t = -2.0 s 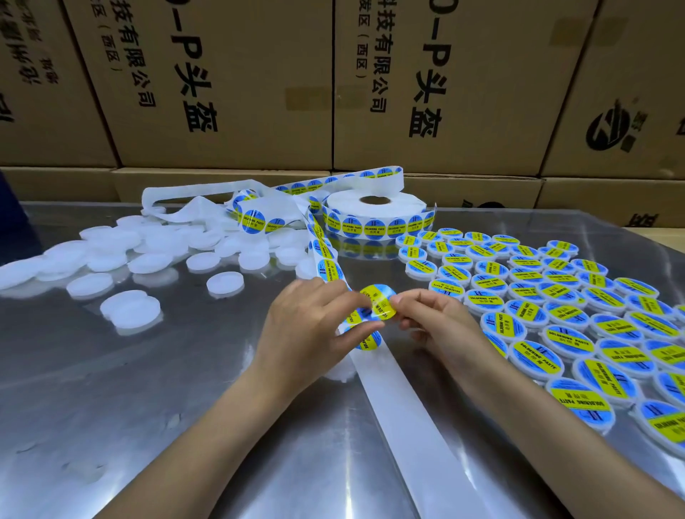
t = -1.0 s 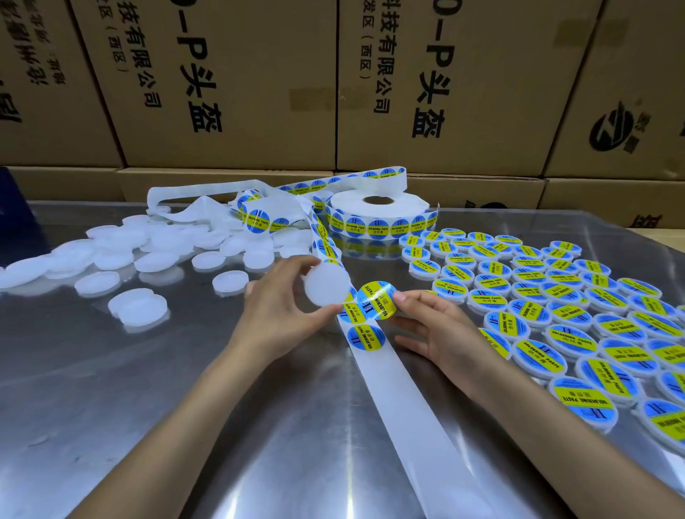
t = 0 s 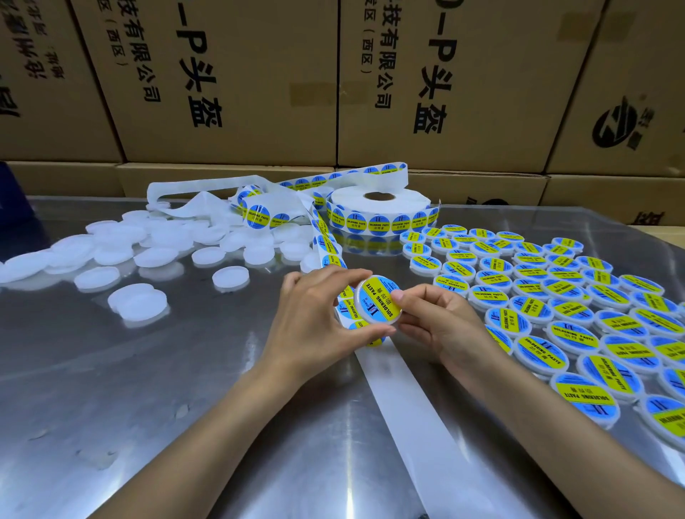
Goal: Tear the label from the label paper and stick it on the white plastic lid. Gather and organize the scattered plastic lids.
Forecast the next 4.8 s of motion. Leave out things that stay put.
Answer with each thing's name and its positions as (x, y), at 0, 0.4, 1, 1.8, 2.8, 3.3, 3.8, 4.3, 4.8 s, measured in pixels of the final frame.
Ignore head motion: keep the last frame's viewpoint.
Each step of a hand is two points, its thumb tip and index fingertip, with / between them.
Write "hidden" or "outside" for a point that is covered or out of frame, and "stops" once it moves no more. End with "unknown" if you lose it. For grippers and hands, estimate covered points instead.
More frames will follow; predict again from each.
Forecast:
round blue and yellow label: (378, 300) (380, 298) (393, 312) (411, 312) (410, 327) (400, 320) stops
white plastic lid: (376, 300) (378, 298) (391, 312) (411, 312) (409, 328) (399, 321) stops
bunch of white plastic lids: (166, 246) (166, 246) (166, 246) (166, 246) (166, 246) (196, 261) (220, 274) (234, 271) (235, 283)
left hand: (400, 330)/(376, 277) (406, 327)/(375, 278) (420, 343)/(389, 292) (417, 336)/(419, 295) (126, 260)/(96, 249) unknown
right hand: (389, 294)/(396, 309) (388, 293)/(396, 304) (385, 294)/(418, 314) (426, 258)/(384, 297) (406, 306)/(429, 291) (380, 308)/(393, 293) (376, 305)/(389, 292) (377, 317)/(385, 307) (382, 307)/(392, 290)

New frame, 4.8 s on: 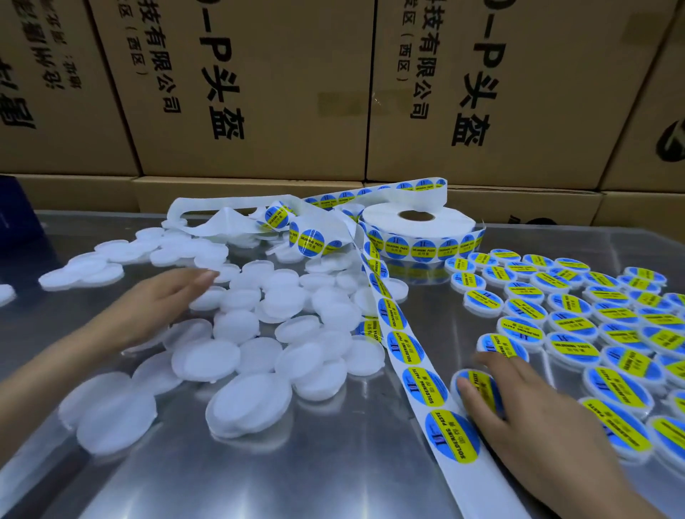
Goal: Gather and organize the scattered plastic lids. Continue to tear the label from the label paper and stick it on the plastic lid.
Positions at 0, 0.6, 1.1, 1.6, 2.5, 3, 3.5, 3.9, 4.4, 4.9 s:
long label backing strip: (466, 468) (467, 464) (481, 472) (479, 466) (487, 466) (499, 480) outside stops
round blue and yellow label: (453, 436) (459, 436) (469, 445) (462, 431) (462, 387) (482, 360) (475, 367) (492, 346) (481, 364) (480, 372)
white plastic lid: hidden hidden hidden hidden hidden hidden hidden (421, 334) (468, 361) (471, 369)
bunch of white plastic lids: (268, 337) (299, 376) (363, 440) stops
left hand: (206, 281)/(223, 274) (250, 321)/(249, 330) (483, 451)/(472, 385) (502, 476)/(464, 402) (472, 446)/(450, 379) (430, 378)/(413, 339) (358, 358)/(356, 352) (397, 324)/(406, 334) (439, 354)/(449, 359) (451, 358)/(453, 365)
right hand: (455, 373)/(462, 345) (436, 446)/(419, 376) (442, 427)/(434, 379) (468, 377)/(465, 343) (464, 374)/(464, 378) (492, 349)/(497, 350) (477, 359)/(482, 339) (509, 349)/(497, 348) (505, 354)/(479, 348) (502, 361)/(485, 357)

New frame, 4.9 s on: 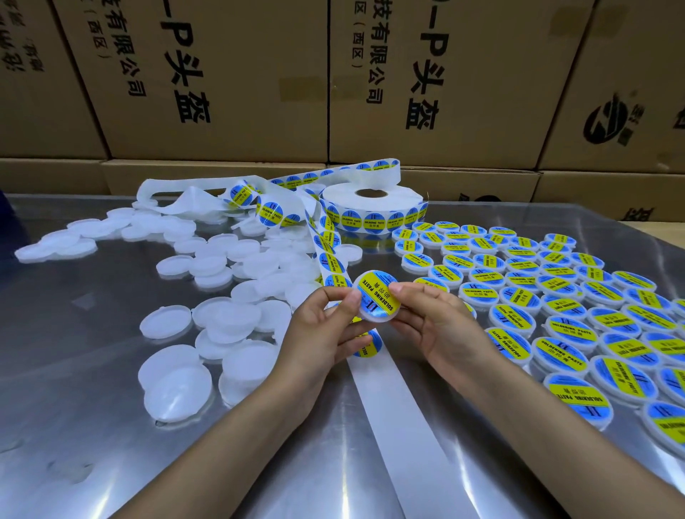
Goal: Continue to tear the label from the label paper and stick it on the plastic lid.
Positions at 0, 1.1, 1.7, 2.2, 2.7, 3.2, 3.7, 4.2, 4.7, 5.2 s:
long label backing strip: (371, 364) (371, 364) (371, 364) (371, 364) (371, 364) (371, 364) (371, 364) (371, 362) (378, 357) (387, 364)
round blue and yellow label: (377, 295) (378, 290) (401, 302) (397, 322) (395, 321) (408, 335) (426, 320) (446, 303) stops
white plastic lid: (375, 296) (377, 292) (400, 303) (396, 322) (394, 322) (408, 337) (426, 322) (446, 306) stops
round blue and yellow label: (366, 345) (366, 345) (366, 345) (366, 345) (366, 345) (366, 345) (366, 345) (364, 337) (367, 332) (370, 327)
white plastic lid: hidden hidden hidden hidden hidden hidden hidden hidden (330, 343) (340, 364)
left hand: (358, 288)/(362, 295) (360, 287)/(366, 295) (382, 299)/(389, 307) (408, 342)/(399, 320) (401, 352)/(397, 320) (342, 324)/(327, 290) (320, 322)/(309, 328) (313, 291)/(309, 271) (322, 297)/(317, 299) (374, 356)/(364, 298)
right hand: (395, 288)/(388, 289) (379, 289)/(405, 233) (416, 261)/(395, 312) (407, 272)/(404, 332) (378, 285)/(408, 326) (408, 290)/(412, 300) (423, 303)/(429, 307) (356, 354)/(355, 316) (368, 326)/(372, 334) (369, 331)/(362, 328)

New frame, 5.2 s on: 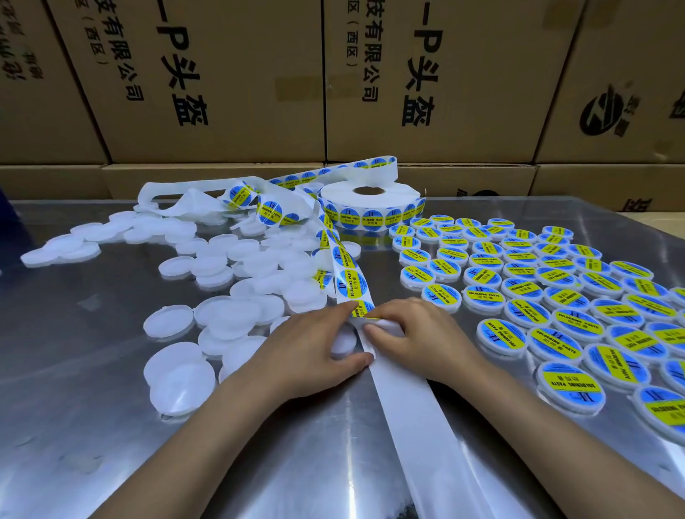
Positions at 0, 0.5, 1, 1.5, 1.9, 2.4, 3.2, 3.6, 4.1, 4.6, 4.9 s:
round blue and yellow label: (366, 320) (366, 329) (337, 261) (371, 309) (391, 290) (371, 292) (361, 308) (360, 308) (362, 303) (376, 307) (384, 306)
white plastic lid: (340, 340) (340, 340) (340, 340) (340, 340) (328, 353) (333, 302) (354, 310) (355, 310) (357, 304) (373, 308) (383, 307)
left hand: (372, 349)/(362, 293) (358, 331)/(361, 325) (324, 260)/(320, 266) (358, 296)/(339, 282) (358, 370)/(345, 327) (352, 330)/(351, 270) (377, 335)/(362, 282) (380, 335)/(362, 282) (392, 330)/(363, 282) (407, 341)/(380, 275) (393, 322)/(391, 277)
right hand: (367, 325)/(360, 322) (364, 336)/(351, 323) (364, 303)/(375, 277) (357, 299)/(356, 327) (395, 274)/(388, 284) (384, 289)/(374, 293) (372, 303)/(366, 306) (367, 302)/(370, 307) (356, 303)/(351, 270) (376, 271)/(346, 311) (384, 273)/(346, 299)

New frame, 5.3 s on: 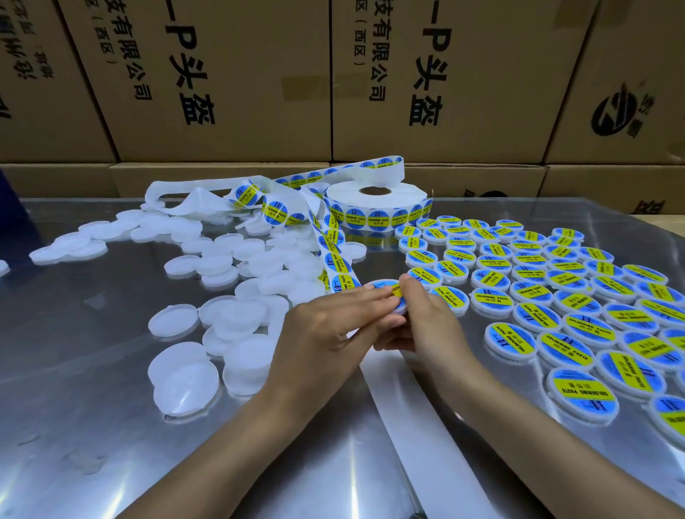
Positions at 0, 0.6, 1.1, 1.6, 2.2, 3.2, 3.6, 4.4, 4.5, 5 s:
round blue and yellow label: (387, 295) (404, 315) (406, 312) (438, 295) stops
white plastic lid: (387, 296) (404, 316) (406, 314) (438, 297) stops
round blue and yellow label: (358, 312) (358, 312) (358, 312) (365, 315) (366, 326) (369, 317) (338, 265) (382, 307) (388, 300) (374, 293)
white plastic lid: hidden hidden hidden hidden hidden hidden hidden hidden (304, 327) (321, 319)
left hand: (391, 313)/(394, 294) (345, 314)/(340, 321) (360, 331)/(340, 330) (363, 339)/(354, 331) (366, 327)/(361, 323) (360, 314)/(362, 317) (325, 260)/(327, 263) (345, 322)/(324, 296) (338, 332)/(307, 305) (322, 305)/(307, 315)
right hand: (400, 273)/(367, 314) (407, 290)/(408, 293) (402, 306)/(401, 299) (377, 331)/(368, 293) (366, 333)/(356, 306) (370, 329)/(362, 317) (380, 309)/(391, 273) (388, 279)/(374, 298) (395, 273)/(384, 292) (394, 288)/(384, 286)

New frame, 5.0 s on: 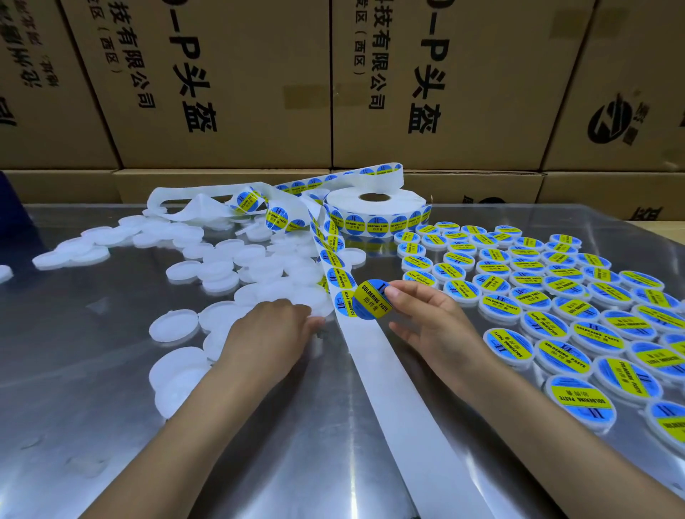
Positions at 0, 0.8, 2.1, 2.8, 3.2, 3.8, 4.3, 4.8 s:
round blue and yellow label: (372, 300) (378, 299) (374, 308) (384, 311) (392, 309) (395, 313) (408, 320) hidden
white plastic lid: (321, 324) (355, 309) (372, 310) (383, 312) (392, 310) (394, 315) (408, 322) hidden
left hand: (321, 311)/(307, 320) (364, 334)/(364, 261) (391, 333)/(360, 249) (406, 338)/(378, 263) (396, 332)/(398, 303) (357, 318)/(337, 322) (290, 338)/(298, 334) (284, 305)/(323, 284)
right hand: (391, 294)/(382, 292) (392, 289)/(380, 286) (376, 295)/(379, 292) (376, 275)/(351, 318) (396, 272)/(361, 310) (395, 287)/(393, 324) (409, 302)/(421, 294) (401, 316)/(414, 312)

